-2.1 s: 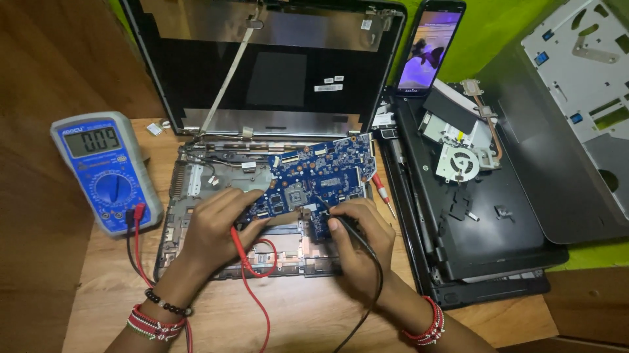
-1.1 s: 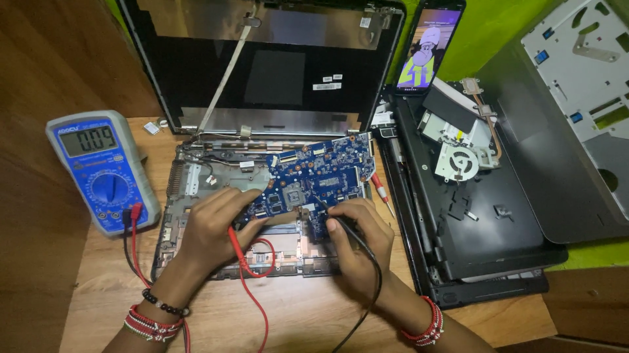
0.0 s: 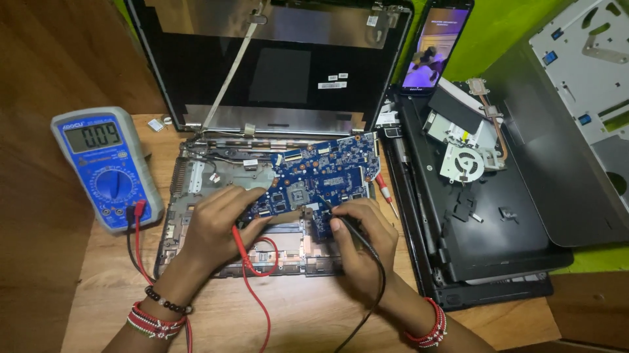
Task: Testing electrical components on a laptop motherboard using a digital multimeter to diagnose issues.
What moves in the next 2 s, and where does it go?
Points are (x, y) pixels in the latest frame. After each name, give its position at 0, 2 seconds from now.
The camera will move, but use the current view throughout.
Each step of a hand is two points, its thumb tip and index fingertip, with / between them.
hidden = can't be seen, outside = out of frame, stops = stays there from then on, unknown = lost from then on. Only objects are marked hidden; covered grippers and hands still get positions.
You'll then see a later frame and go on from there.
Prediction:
blue laptop motherboard: (320, 183) (310, 165)
left hand: (271, 220)/(264, 194) (267, 211)/(251, 180)
right hand: (335, 220)/(333, 214) outside

